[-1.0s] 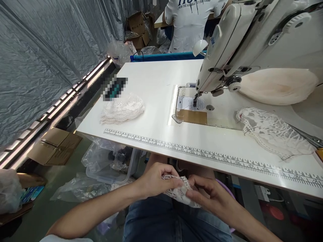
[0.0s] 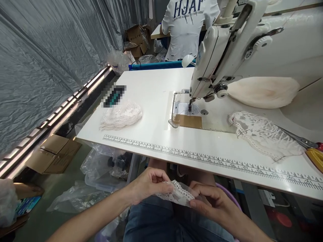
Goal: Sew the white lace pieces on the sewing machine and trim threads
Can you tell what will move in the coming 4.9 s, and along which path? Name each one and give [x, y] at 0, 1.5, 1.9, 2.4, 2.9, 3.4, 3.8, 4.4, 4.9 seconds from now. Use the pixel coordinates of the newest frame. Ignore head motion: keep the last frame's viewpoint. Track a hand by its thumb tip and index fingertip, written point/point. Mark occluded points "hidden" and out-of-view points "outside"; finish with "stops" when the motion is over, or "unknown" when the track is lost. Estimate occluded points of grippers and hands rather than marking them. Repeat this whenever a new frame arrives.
white lace piece with mesh lining: [178, 193] [184, 198] [177, 193] [176, 200] [176, 197] [179, 196] [173, 191] [176, 193] [177, 196]
left hand: [176, 189]/[171, 188] [178, 213]/[180, 222] [181, 192]/[183, 189] [179, 188]/[174, 190] [177, 184]/[172, 187] [178, 186]/[175, 187] [173, 174]/[168, 178] [172, 180]/[167, 181] [175, 185]/[171, 185]
right hand: [188, 202]/[191, 209] [197, 199]/[188, 200] [182, 195]/[186, 202] [185, 204]/[189, 215] [185, 211]/[194, 214] [186, 211]/[193, 214] [190, 196]/[195, 207] [192, 209]/[193, 214] [190, 212]/[192, 216]

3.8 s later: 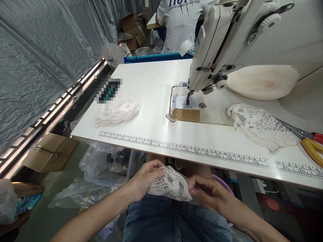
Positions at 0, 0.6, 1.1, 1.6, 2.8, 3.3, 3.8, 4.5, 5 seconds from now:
white lace piece with mesh lining: [171, 184] [174, 187] [175, 189] [181, 191] [169, 119] [173, 112] [179, 110] [168, 99] [168, 97]
left hand: [171, 169]/[166, 172] [170, 174]/[165, 175] [173, 179]/[169, 179] [183, 187]/[182, 189] [188, 108]/[185, 108] [180, 97]/[179, 99] [184, 105]/[184, 105] [189, 107]/[188, 109] [186, 105]/[189, 108]
right hand: [188, 189]/[193, 199] [190, 201]/[191, 206] [187, 204]/[190, 207] [184, 200]/[188, 203] [207, 109]/[198, 112] [200, 113]/[186, 113] [199, 116]/[187, 112] [203, 115]/[190, 111] [203, 114]/[191, 111]

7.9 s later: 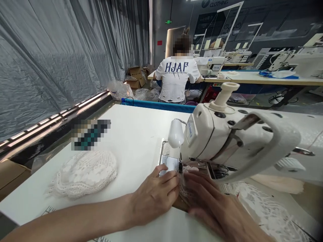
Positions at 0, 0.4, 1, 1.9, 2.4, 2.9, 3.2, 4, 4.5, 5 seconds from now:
white lace piece with mesh lining: [187, 183] [190, 180] [191, 183] [192, 172] [189, 173] [191, 172] [187, 191] hidden hidden hidden
left hand: [175, 187]/[179, 188] [175, 190]/[181, 189] [176, 191]/[180, 192] [175, 182]/[184, 177] [175, 182]/[184, 177] [170, 181]/[171, 188] [165, 217]/[177, 194] unknown
right hand: [189, 202]/[184, 184] [193, 208]/[184, 207] [190, 209]/[183, 205] [186, 209]/[184, 178] [186, 218]/[187, 186] [189, 191]/[188, 175] [197, 211]/[191, 217] unknown

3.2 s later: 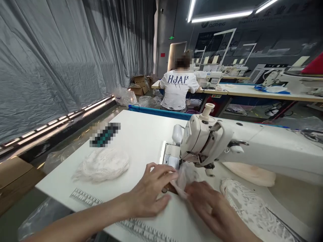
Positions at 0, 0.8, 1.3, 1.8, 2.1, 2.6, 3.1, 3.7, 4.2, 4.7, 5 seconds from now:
white lace piece with mesh lining: [186, 178] outside outside outside outside outside outside outside outside outside outside
left hand: [170, 195]/[178, 180] outside outside outside outside outside outside outside outside outside outside

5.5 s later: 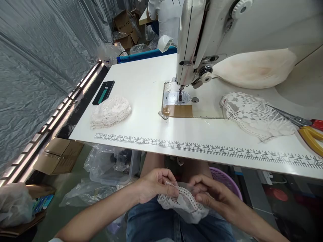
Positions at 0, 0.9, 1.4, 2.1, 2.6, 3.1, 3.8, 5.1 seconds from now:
white lace piece with mesh lining: [184, 202] [187, 194] [186, 195] [186, 198] [179, 204] [208, 99] [186, 110] [192, 96]
left hand: [183, 194]/[177, 185] [192, 190]/[190, 189] [183, 201]/[182, 192] [192, 213]/[183, 200] [176, 227]/[172, 206] [191, 102]/[190, 105] [177, 110]/[182, 112] [177, 100]/[182, 99]
right hand: [194, 194]/[189, 189] [235, 200]/[226, 187] [192, 207]/[200, 207] [188, 209]/[192, 209] [195, 222]/[194, 214] [235, 102]/[235, 113] [190, 107]/[186, 108] [191, 120]/[188, 110]

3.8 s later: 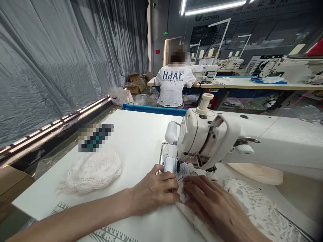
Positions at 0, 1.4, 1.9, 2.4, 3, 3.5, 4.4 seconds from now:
white lace piece with mesh lining: [185, 195] [191, 176] [190, 178] [191, 176] [185, 176] hidden hidden
left hand: [173, 191]/[179, 197] [174, 177]/[179, 176] [171, 175]/[177, 175] [169, 172]/[174, 174] [160, 183]/[172, 171] unknown
right hand: [189, 192]/[184, 188] [191, 215]/[186, 192] unknown

